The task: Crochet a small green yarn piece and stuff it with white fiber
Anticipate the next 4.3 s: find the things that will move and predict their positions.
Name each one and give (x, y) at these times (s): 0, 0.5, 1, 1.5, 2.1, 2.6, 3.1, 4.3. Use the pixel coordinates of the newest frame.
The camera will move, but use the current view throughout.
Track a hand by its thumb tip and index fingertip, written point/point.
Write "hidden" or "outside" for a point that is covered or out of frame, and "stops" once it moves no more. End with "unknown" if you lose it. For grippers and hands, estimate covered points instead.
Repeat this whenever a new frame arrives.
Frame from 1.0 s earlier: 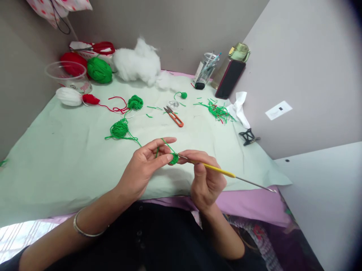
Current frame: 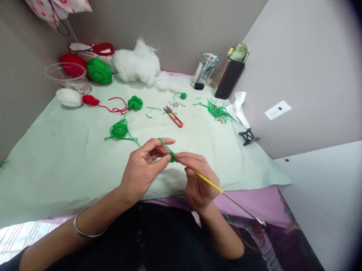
yellow-handled crochet hook: (210, 183) (184, 189) (211, 164) (208, 155) (215, 159) (212, 183) (218, 171) (217, 170)
left hand: (174, 155)/(175, 143) (178, 154)/(177, 138) (180, 156)/(179, 139) (176, 152)/(178, 142) (176, 152)/(176, 141) (176, 151)/(178, 140) (177, 153)/(177, 145) (177, 152)/(172, 153)
right hand: (187, 168)/(179, 162) (175, 164)/(167, 159) (188, 157)/(179, 153) (193, 153)/(185, 151) (198, 154)/(190, 153) (190, 167)/(184, 158) (197, 162)/(187, 156) (196, 161)/(188, 156)

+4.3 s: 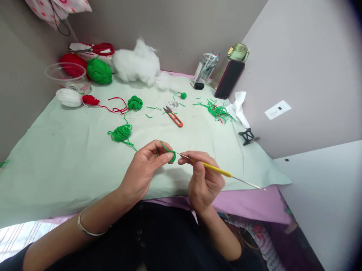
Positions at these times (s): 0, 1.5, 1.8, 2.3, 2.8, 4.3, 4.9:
yellow-handled crochet hook: (217, 169) (223, 174) (208, 189) (210, 161) (216, 154) (222, 161) (223, 162)
left hand: (177, 152)/(172, 152) (176, 152)/(172, 134) (179, 155)/(173, 136) (178, 154)/(178, 139) (178, 154)/(176, 137) (178, 151)/(177, 151) (178, 150)/(176, 153)
right hand: (196, 161)/(188, 155) (196, 166)/(186, 162) (184, 170)/(177, 162) (193, 156)/(185, 154) (203, 152)/(193, 153) (203, 156)/(193, 153) (204, 157)/(195, 154)

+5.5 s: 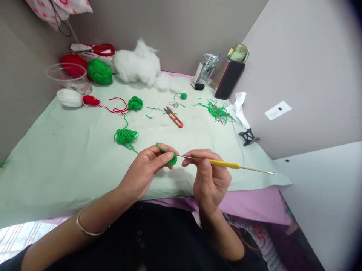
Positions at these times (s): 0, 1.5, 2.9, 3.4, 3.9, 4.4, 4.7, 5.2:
yellow-handled crochet hook: (221, 163) (217, 162) (220, 160) (229, 164) (223, 162) (237, 161) (230, 165) (225, 165)
small green crochet piece: (173, 160) (176, 162) (173, 165) (182, 156) (179, 158) (172, 155) (172, 155) (173, 159)
left hand: (178, 152)/(176, 155) (182, 157)/(180, 155) (143, 104)/(174, 128) (185, 151)/(187, 141) (186, 155)/(183, 150) (177, 149)/(174, 151) (176, 149)/(173, 153) (179, 152)/(175, 157)
right hand: (203, 158)/(193, 155) (198, 157)/(189, 155) (200, 155)/(187, 156) (204, 154)/(196, 151) (199, 150)/(190, 147) (215, 153)/(206, 149) (206, 157)/(196, 154) (199, 157)/(189, 154)

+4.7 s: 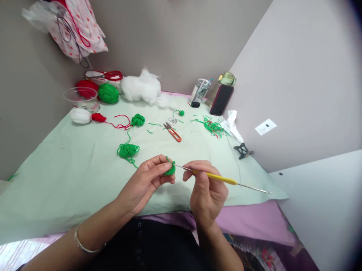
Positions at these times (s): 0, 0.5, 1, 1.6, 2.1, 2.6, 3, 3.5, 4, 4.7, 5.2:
yellow-handled crochet hook: (219, 178) (215, 178) (206, 179) (211, 168) (212, 193) (187, 204) (207, 175) (208, 168) (206, 184) (212, 187) (204, 142)
small green crochet piece: (170, 169) (172, 172) (176, 172) (173, 174) (172, 173) (177, 171) (176, 171) (172, 171) (176, 170) (178, 169) (173, 143)
loose green yarn bundle: (128, 151) (128, 151) (128, 151) (128, 151) (128, 151) (128, 151) (128, 151) (128, 151) (128, 151) (131, 165) (134, 159)
left hand: (174, 163)/(171, 166) (176, 166)/(173, 170) (178, 172)/(174, 147) (174, 166)/(175, 150) (173, 165)/(174, 150) (178, 167)/(179, 155) (180, 168)/(178, 151) (177, 164)/(180, 154) (181, 171)/(177, 152) (179, 163)/(178, 148) (171, 128)/(179, 125)
right hand: (199, 170)/(190, 168) (194, 170)/(185, 167) (185, 171)/(179, 169) (197, 167)/(188, 167) (189, 181)/(180, 175) (178, 178)/(171, 173) (186, 167)/(179, 165) (193, 164)/(187, 164) (179, 171)/(180, 171) (183, 170)/(183, 174) (181, 138)/(179, 139)

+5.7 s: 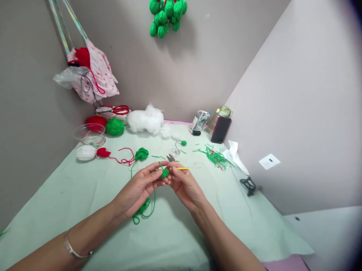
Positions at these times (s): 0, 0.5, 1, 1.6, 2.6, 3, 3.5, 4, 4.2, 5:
yellow-handled crochet hook: (181, 169) (170, 164) (172, 168) (194, 200) outside (217, 250) (220, 251) (209, 232) (218, 254) outside
small green crochet piece: (165, 173) (154, 173) (157, 174) (165, 200) (166, 237) (167, 232) (164, 227) (168, 236) (167, 235) (168, 238)
loose green yarn bundle: (143, 206) (136, 207) (136, 207) (136, 207) (136, 207) (136, 207) (136, 207) (136, 207) (136, 207) (136, 211)
left hand: (166, 167)/(171, 163) (156, 168)/(160, 167) (160, 170)/(161, 166) (164, 196)/(166, 179) (170, 236)/(167, 206) (167, 229)/(170, 204) (167, 224)/(170, 210) (169, 231)/(174, 211) (168, 230)/(171, 211) (170, 237)/(173, 209)
right hand: (172, 166)/(166, 168) (159, 164)/(154, 170) (160, 169)/(155, 171) (176, 196)/(169, 194) (179, 254)/(166, 252) (193, 235)/(181, 240) (192, 232)/(181, 235) (195, 226)/(183, 231) (192, 238)/(179, 241) (171, 247)/(158, 250)

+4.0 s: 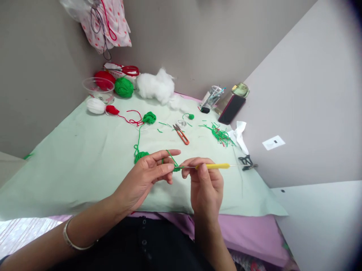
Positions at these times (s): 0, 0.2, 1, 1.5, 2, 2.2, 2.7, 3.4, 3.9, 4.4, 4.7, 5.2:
yellow-handled crochet hook: (214, 166) (221, 178) (184, 206) (208, 182) (213, 173) (214, 166) (193, 208) (217, 180) (199, 193) (213, 166) (218, 185) (209, 199)
loose green yarn bundle: (141, 157) (141, 157) (143, 159) hidden hidden hidden hidden hidden (147, 164) (154, 186) (154, 183) (154, 177)
left hand: (178, 163)/(182, 153) (176, 163)/(180, 153) (179, 165)/(181, 153) (181, 165)/(180, 148) (181, 163)/(184, 154) (177, 163)/(182, 156) (179, 166)/(175, 146) (176, 162)/(179, 153) (181, 162)/(185, 158) (180, 166)/(182, 152) (177, 167)/(179, 154) (181, 170)/(178, 154)
right hand: (201, 162)/(191, 165) (198, 169)/(187, 169) (177, 178)/(168, 171) (183, 169)/(176, 164) (191, 164)/(185, 162) (200, 162)/(190, 164) (181, 178)/(172, 173) (193, 168)/(184, 165) (184, 171)/(180, 165) (199, 163)/(189, 165) (194, 174)/(186, 170) (181, 181)/(174, 173)

